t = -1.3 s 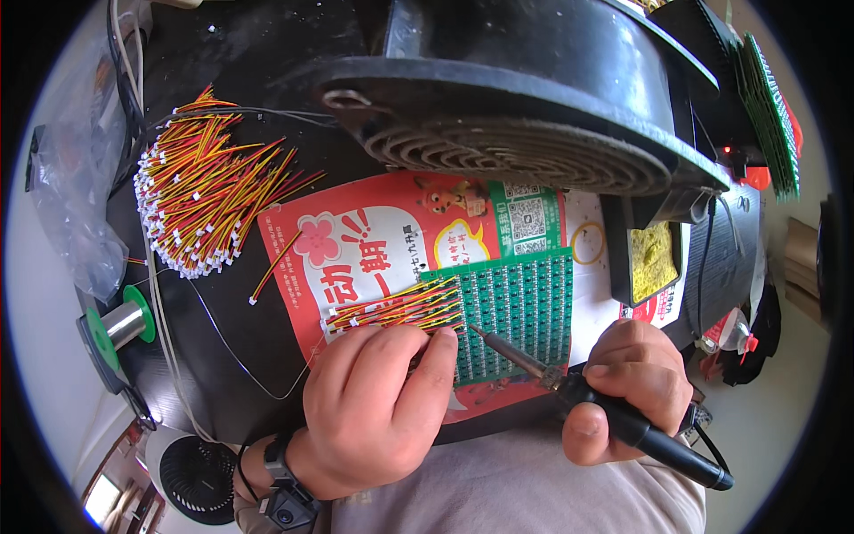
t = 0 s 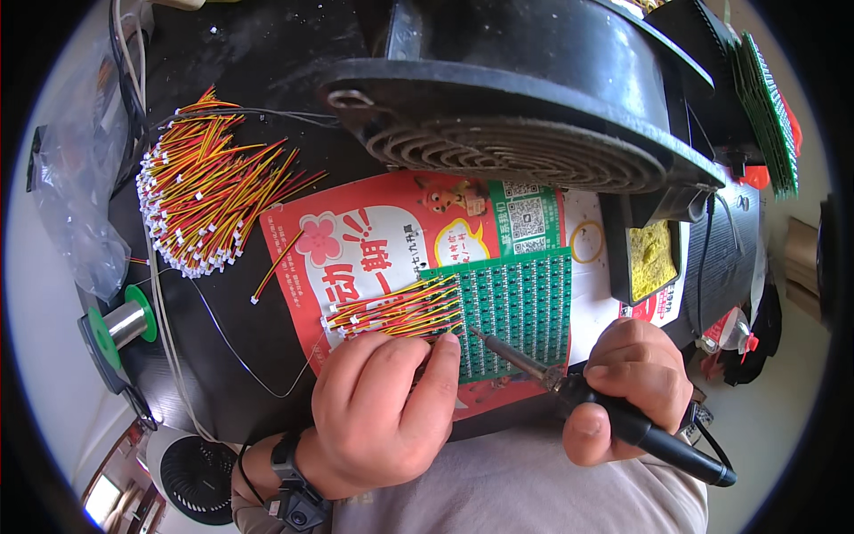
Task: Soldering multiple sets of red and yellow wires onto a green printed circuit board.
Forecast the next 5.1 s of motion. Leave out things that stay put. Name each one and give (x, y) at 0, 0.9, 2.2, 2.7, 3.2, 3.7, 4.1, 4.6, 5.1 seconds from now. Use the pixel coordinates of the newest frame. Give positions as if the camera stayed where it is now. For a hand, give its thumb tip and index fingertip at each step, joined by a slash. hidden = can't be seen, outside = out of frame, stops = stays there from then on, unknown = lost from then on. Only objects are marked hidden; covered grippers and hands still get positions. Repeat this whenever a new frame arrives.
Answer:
black-handled soldering iron: (600, 405) (594, 407) (595, 410) (596, 410) (596, 430) (589, 471) (609, 466) (609, 468) (617, 420)
red and yellow wire with white plug: (276, 267) (276, 267) (276, 267) (276, 267) (276, 267) (276, 267) (253, 264) (224, 293) (387, 406)
left hand: (420, 359)/(440, 339) (418, 357)/(438, 339) (419, 360)/(439, 338) (418, 358)/(438, 338) (423, 353)/(440, 342) (356, 347)/(368, 335) (230, 311)/(219, 288) (218, 309)/(212, 277) (407, 407)/(390, 389)
right hand: (550, 408)/(598, 373) (545, 410)/(586, 372) (540, 404)/(587, 373) (538, 409)/(588, 373) (544, 471)/(640, 447) (559, 519)/(642, 518) (600, 504)/outside unknown

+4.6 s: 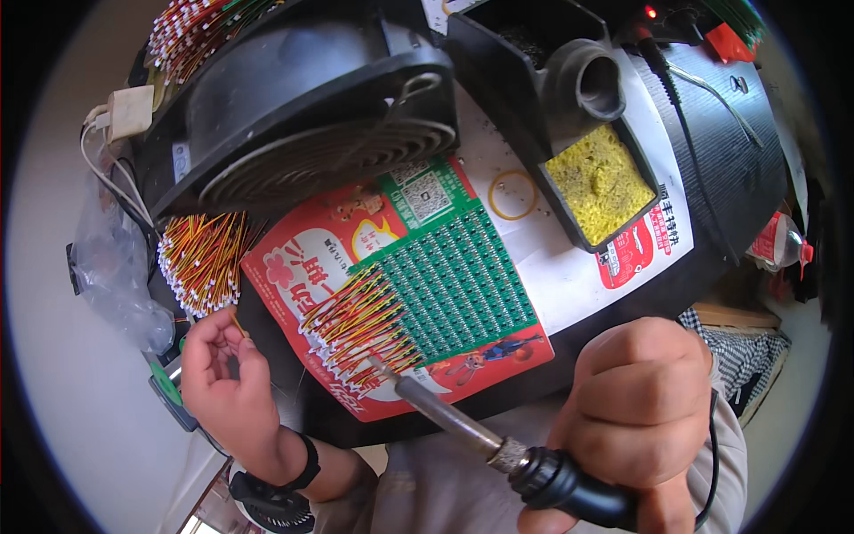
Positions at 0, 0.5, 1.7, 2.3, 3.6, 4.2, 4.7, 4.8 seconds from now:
black-handled soldering iron: (534, 471) (563, 407) (537, 387) (525, 383) (527, 388) stops
red and yellow wire with white plug: (240, 327) (346, 395) (395, 329) stops
left hand: (238, 340)/(228, 317) (367, 395)/(348, 381) (394, 351)/(396, 329) stops

